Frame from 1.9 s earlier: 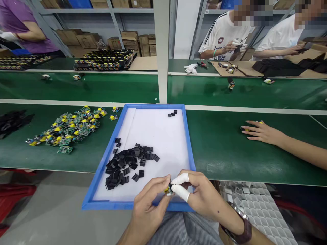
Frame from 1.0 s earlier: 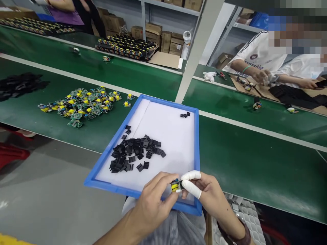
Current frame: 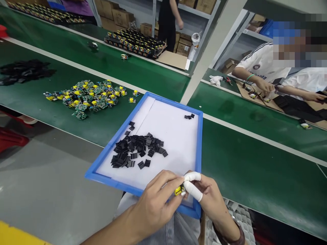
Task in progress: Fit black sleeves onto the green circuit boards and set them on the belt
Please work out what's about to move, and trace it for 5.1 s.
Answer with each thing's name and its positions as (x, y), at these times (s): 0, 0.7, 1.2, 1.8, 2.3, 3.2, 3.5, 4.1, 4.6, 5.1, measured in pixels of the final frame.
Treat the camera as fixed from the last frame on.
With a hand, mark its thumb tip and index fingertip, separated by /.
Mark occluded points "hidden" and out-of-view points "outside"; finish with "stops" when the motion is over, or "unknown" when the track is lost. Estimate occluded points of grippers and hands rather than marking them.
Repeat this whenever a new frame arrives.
green circuit board with yellow transformer: (180, 190) (179, 189) (180, 193) (176, 193) (171, 186) (209, 161) (244, 151) (251, 152) stops
green circuit board with yellow transformer: (132, 100) (132, 100) (132, 100) (132, 100) (132, 100) (132, 100) (132, 100) (128, 100) (152, 156) (163, 170)
small black sleeve: hidden hidden hidden hidden hidden hidden hidden hidden (173, 157) (181, 171)
left hand: (179, 192)/(189, 179) (178, 194)/(187, 177) (180, 198)/(188, 180) (175, 195)/(187, 183) (167, 188)/(175, 179) (172, 176)/(175, 154) (122, 119)/(118, 110) (129, 101)/(127, 98) (148, 156)/(154, 149) (169, 174)/(172, 159)
right hand: (185, 186)/(182, 185) (185, 188)/(182, 186) (187, 188)/(185, 184) (180, 190)/(181, 187) (176, 197)/(174, 185) (215, 167)/(211, 163) (254, 156)/(250, 157) (164, 154)/(164, 154) (176, 157)/(176, 157) (185, 173)/(181, 169)

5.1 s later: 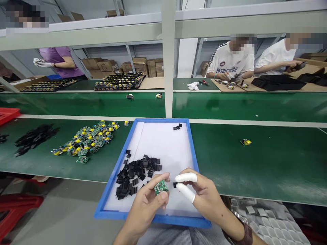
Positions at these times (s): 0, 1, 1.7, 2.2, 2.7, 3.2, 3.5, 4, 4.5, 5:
green circuit board with yellow transformer: (161, 188) (171, 190) (170, 189) (173, 193) (173, 191) (173, 191) (173, 191) (173, 191) stops
left hand: (166, 190)/(168, 174) (168, 198)/(171, 179) (172, 199)/(171, 179) (175, 202)/(174, 186) (175, 198)/(176, 184) (174, 201)/(175, 188) (174, 200)/(174, 186) (174, 199)/(174, 186) (174, 202)/(174, 188) (174, 204)/(174, 189)
right hand: (180, 185)/(174, 182) (181, 193)/(175, 187) (182, 195)/(170, 187) (182, 196)/(174, 199) (182, 196)/(181, 205) (182, 194)/(176, 195) (182, 196)/(177, 197) (186, 193)/(177, 197) (182, 195)/(173, 195) (181, 195)/(174, 194)

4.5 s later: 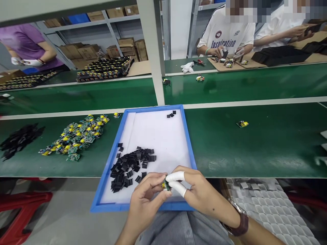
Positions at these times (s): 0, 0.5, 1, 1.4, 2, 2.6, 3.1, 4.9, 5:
green circuit board with yellow transformer: (166, 184) (166, 185) (166, 185) (168, 186) (164, 186) (214, 133) hidden (241, 124) (241, 124)
green circuit board with yellow transformer: (117, 115) (117, 115) (117, 115) (117, 115) (117, 115) (117, 115) (117, 115) (150, 165) (148, 166)
small black sleeve: hidden hidden hidden (171, 181) (162, 183) hidden hidden hidden hidden
left hand: (167, 192)/(167, 179) (167, 194)/(166, 180) (166, 193)/(166, 181) (166, 190)/(168, 178) (163, 189)/(164, 178) (152, 184)/(149, 169) (84, 165)/(78, 156) (149, 171)/(152, 162) (147, 171)/(150, 162)
right hand: (175, 185)/(165, 186) (174, 185)/(167, 185) (171, 185)/(167, 189) (174, 194)/(170, 190) (169, 193)/(161, 188) (218, 136)/(216, 136) (232, 126)/(231, 123) unknown

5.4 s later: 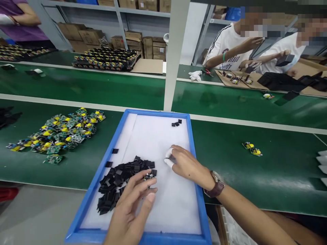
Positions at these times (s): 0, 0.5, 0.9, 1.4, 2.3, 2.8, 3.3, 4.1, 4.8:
green circuit board with yellow transformer: (149, 176) (157, 188) (163, 197) (164, 202) (168, 205) (169, 207) (168, 208) (169, 210) (173, 211)
small black sleeve: (170, 173) (165, 197) (170, 204) (179, 204) (175, 208) (174, 206) (174, 205) (172, 206) (175, 209)
left hand: (151, 192)/(156, 181) (160, 200)/(165, 208) (167, 207)/(173, 211) (163, 212)/(165, 192) (168, 215)/(166, 199) (171, 219)/(169, 208) (167, 215)/(170, 202) (165, 215)/(171, 205) (172, 218)/(176, 201)
right hand: (168, 161)/(167, 162) (172, 206)/(162, 192) (173, 208)/(172, 204) (184, 201)/(178, 201) (179, 210)/(174, 209) (178, 213)/(172, 215) (177, 214)/(169, 206) (175, 220)/(168, 212) (185, 213)/(180, 200)

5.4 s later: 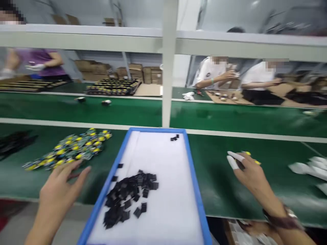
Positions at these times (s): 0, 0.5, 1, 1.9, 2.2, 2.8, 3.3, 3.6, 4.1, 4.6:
green circuit board with yellow transformer: hidden hidden (94, 161) (161, 212) (161, 209) (163, 206) (166, 212) (166, 214) (169, 215) (171, 219)
small black sleeve: hidden hidden (131, 168) (177, 199) (183, 198) (177, 202) (171, 210) (171, 212) (173, 216) hidden
left hand: (90, 167)/(85, 164) (100, 154)/(96, 151) (98, 158)/(96, 160) (173, 202)/(179, 207) (173, 198)/(176, 203) (162, 205)/(163, 188) (164, 220)/(164, 197) (170, 228)/(168, 201) (174, 228)/(170, 204) (176, 231)/(174, 209)
right hand: (227, 158)/(224, 153) (129, 173)/(131, 177) (132, 168)/(130, 169) (182, 199)/(176, 192) (185, 202)/(177, 196) (180, 202)/(177, 196) (177, 210)/(172, 207) (177, 215)/(172, 211) (180, 220)/(172, 219) (179, 223)/(174, 223)

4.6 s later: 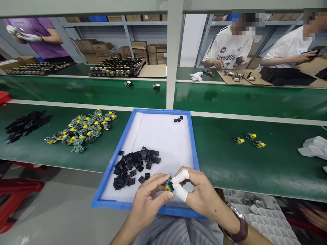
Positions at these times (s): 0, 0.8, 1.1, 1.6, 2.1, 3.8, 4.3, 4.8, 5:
green circuit board with yellow transformer: (169, 185) (169, 186) (170, 187) (170, 187) (171, 186) (162, 183) (239, 136) hidden hidden
left hand: (173, 194)/(172, 178) (173, 195)/(173, 178) (173, 195)/(174, 177) (170, 196)/(172, 183) (171, 194)/(173, 180) (165, 188)/(164, 177) unknown
right hand: (176, 188)/(171, 188) (177, 189)/(173, 192) (177, 187)/(174, 189) (176, 187)/(173, 187) (175, 185)/(172, 182) (171, 187)/(169, 182) (243, 140)/(248, 135) (229, 132)/(231, 127) (194, 142)/(191, 134)

